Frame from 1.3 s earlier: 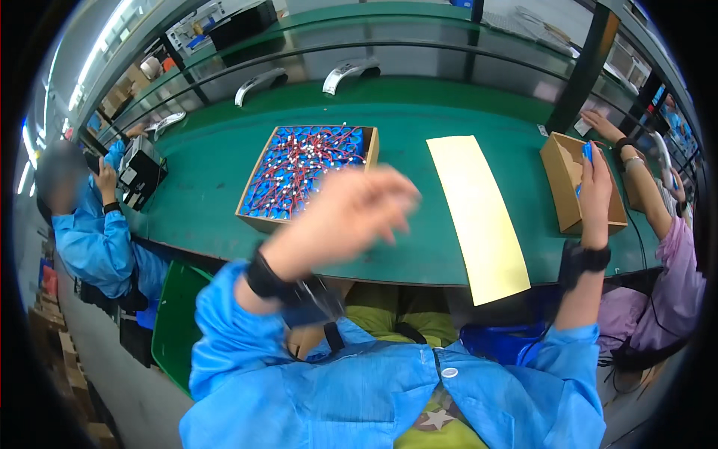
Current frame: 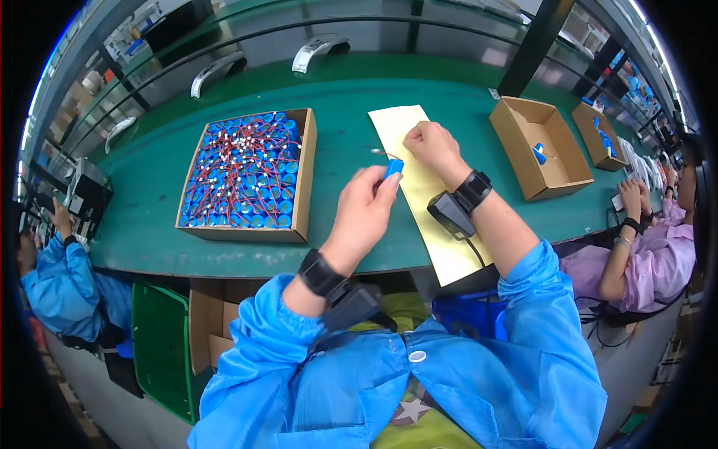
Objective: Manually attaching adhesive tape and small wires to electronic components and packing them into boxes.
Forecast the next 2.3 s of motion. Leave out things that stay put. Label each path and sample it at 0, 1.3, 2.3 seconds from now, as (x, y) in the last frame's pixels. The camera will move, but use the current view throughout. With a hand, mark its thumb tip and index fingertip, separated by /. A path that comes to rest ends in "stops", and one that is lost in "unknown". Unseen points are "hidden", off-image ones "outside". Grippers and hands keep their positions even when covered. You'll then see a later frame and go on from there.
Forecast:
blue cylindrical battery with wire lead: (394, 169) (393, 200) (404, 211)
left hand: (396, 182)/(394, 180) (384, 191)/(407, 187) (395, 200)/(417, 191)
right hand: (409, 146)/(412, 147) (433, 184)/(435, 183) (427, 196)/(429, 197)

